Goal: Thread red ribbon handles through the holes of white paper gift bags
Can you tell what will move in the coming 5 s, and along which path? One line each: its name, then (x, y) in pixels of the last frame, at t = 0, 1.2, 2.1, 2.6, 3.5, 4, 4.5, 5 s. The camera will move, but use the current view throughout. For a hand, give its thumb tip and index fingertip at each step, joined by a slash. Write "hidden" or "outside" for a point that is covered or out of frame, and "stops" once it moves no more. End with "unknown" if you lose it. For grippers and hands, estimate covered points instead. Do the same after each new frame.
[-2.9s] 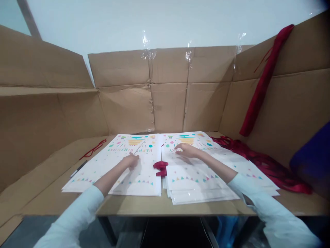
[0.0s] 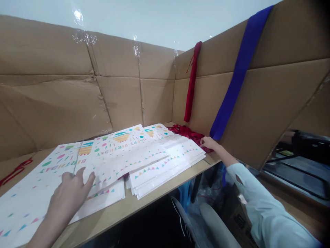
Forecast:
red ribbon strip: (193, 137) (185, 134) (148, 139) (156, 149) (145, 149) (157, 127) (166, 154) (155, 164)
thin metal threading rod: hidden (159, 124) hidden hidden hidden (103, 123) (139, 119) (172, 130)
right hand: (201, 146)/(201, 145) (164, 127)/(163, 128) (207, 133)/(207, 133) (182, 139)/(177, 136) (150, 135)/(149, 135) (187, 116)/(187, 113) unknown

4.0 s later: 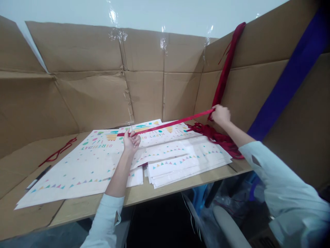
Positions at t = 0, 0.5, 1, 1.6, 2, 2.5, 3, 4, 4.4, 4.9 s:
red ribbon strip: (178, 122) (185, 151) (173, 158) (169, 162) (173, 163) (171, 163) (171, 163) (171, 163) (170, 165) (171, 166)
thin metal threading rod: (129, 114) (160, 113) (195, 127) (186, 135) (178, 132) (184, 136) (185, 136) (185, 134) (189, 134) (188, 151)
left hand: (132, 129)/(132, 136) (153, 136)/(155, 142) (149, 145)/(148, 146) (140, 141)/(141, 142) (144, 140)/(145, 139) (146, 143)/(146, 142) (144, 144)/(139, 138) (144, 142)/(144, 144) (148, 143)/(148, 143) (145, 139)/(145, 139)

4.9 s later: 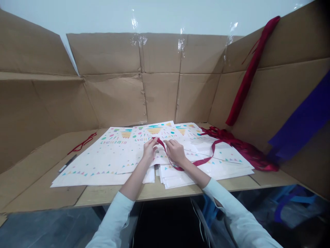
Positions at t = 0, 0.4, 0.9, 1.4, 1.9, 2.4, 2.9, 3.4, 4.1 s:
white birthday gift bag: (157, 145) (157, 145) (159, 146) (157, 153) (155, 153) stops
red ribbon strip: (183, 168) (187, 169) (205, 163) (206, 183) (204, 184) (205, 185) (203, 185) (204, 181) (206, 183)
thin metal threading rod: (202, 154) (205, 153) (280, 135) (267, 180) (251, 182) (253, 185) (250, 182) (250, 179) (245, 172)
left hand: (159, 138)/(158, 139) (158, 137)/(158, 137) (188, 147)/(187, 143) (183, 167)/(181, 156) (184, 159)/(182, 151) (183, 156)/(183, 151) (182, 154)/(182, 152) (183, 154)/(184, 152) (180, 150)/(182, 152)
right hand: (167, 144)/(163, 140) (159, 139)/(159, 139) (197, 120)/(199, 120) (196, 150)/(200, 151) (187, 148)/(191, 149) (187, 148)/(190, 149) (183, 148)/(186, 150) stops

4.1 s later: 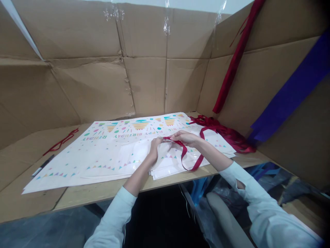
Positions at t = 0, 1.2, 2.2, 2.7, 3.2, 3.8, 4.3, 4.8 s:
white birthday gift bag: (142, 145) (142, 146) (140, 146) (136, 148) (135, 148) (134, 148) (131, 150) (135, 148)
red ribbon strip: (192, 170) (195, 171) (193, 170) (200, 167) (212, 164) (203, 138) (186, 139) (201, 137)
thin metal threading rod: (227, 157) (219, 135) (215, 140) (187, 145) (180, 143) (147, 147) (147, 148) (128, 151)
left hand: (168, 141)/(170, 143) (166, 144)/(166, 142) (169, 153)/(169, 143) (177, 155)/(175, 146) (187, 160)/(181, 145) (185, 155)/(178, 144) (183, 150)/(176, 141) (181, 151)/(175, 145)
right hand: (171, 140)/(173, 141) (178, 143)/(177, 144) (171, 144)/(172, 143) (189, 148)/(186, 143) (211, 141)/(210, 143) (172, 141)/(171, 144) (191, 137)/(190, 137) (171, 142)/(170, 145)

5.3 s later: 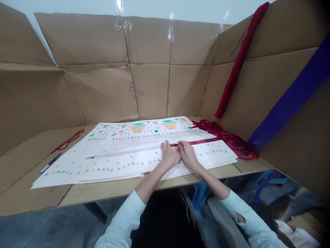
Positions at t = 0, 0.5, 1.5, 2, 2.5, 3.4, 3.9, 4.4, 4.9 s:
white birthday gift bag: (137, 149) (135, 148) (152, 139) (154, 145) (157, 145) (154, 146) (151, 108) (157, 131) (149, 140)
red ribbon strip: (201, 141) (193, 140) hidden hidden hidden (93, 171) (143, 100) (162, 131) (155, 139)
thin metal threading rod: (131, 152) (128, 150) hidden hidden hidden (130, 120) (142, 90) (172, 110) (179, 116)
left hand: (178, 150)/(179, 146) (80, 153)/(81, 151) unknown
right hand: (181, 145)/(177, 143) (168, 151)/(174, 141) (188, 145)/(196, 138) (193, 145)/(202, 137) (138, 161)/(142, 144) (122, 178)/(125, 177) (186, 106)/(185, 106) (192, 140)/(191, 134) (171, 147)/(174, 142)

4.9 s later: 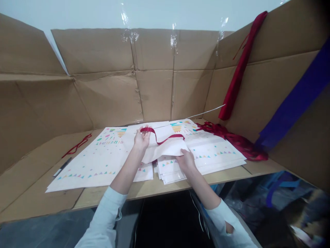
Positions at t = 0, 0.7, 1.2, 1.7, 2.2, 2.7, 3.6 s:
white birthday gift bag: (157, 143) (152, 145) (151, 144) (151, 144) (151, 144) (152, 145) (149, 145)
red ribbon strip: (162, 142) (182, 142) (192, 147) (197, 173) (198, 173) (199, 175) (197, 170)
thin metal threading rod: (186, 118) (213, 123) (215, 144) (215, 150) (239, 156) (239, 167) (230, 160)
left hand: (140, 129)/(142, 127) (159, 133)/(161, 132) (167, 136)/(171, 135) (171, 136)/(173, 132) (176, 145)/(174, 138) (177, 149)/(178, 145) (175, 145)/(174, 145)
right hand: (179, 149)/(181, 144) (188, 148)/(189, 144) (211, 153)/(206, 156) (174, 140)/(171, 134) (182, 138)/(182, 139) (179, 142)/(180, 142) (174, 141)/(176, 140)

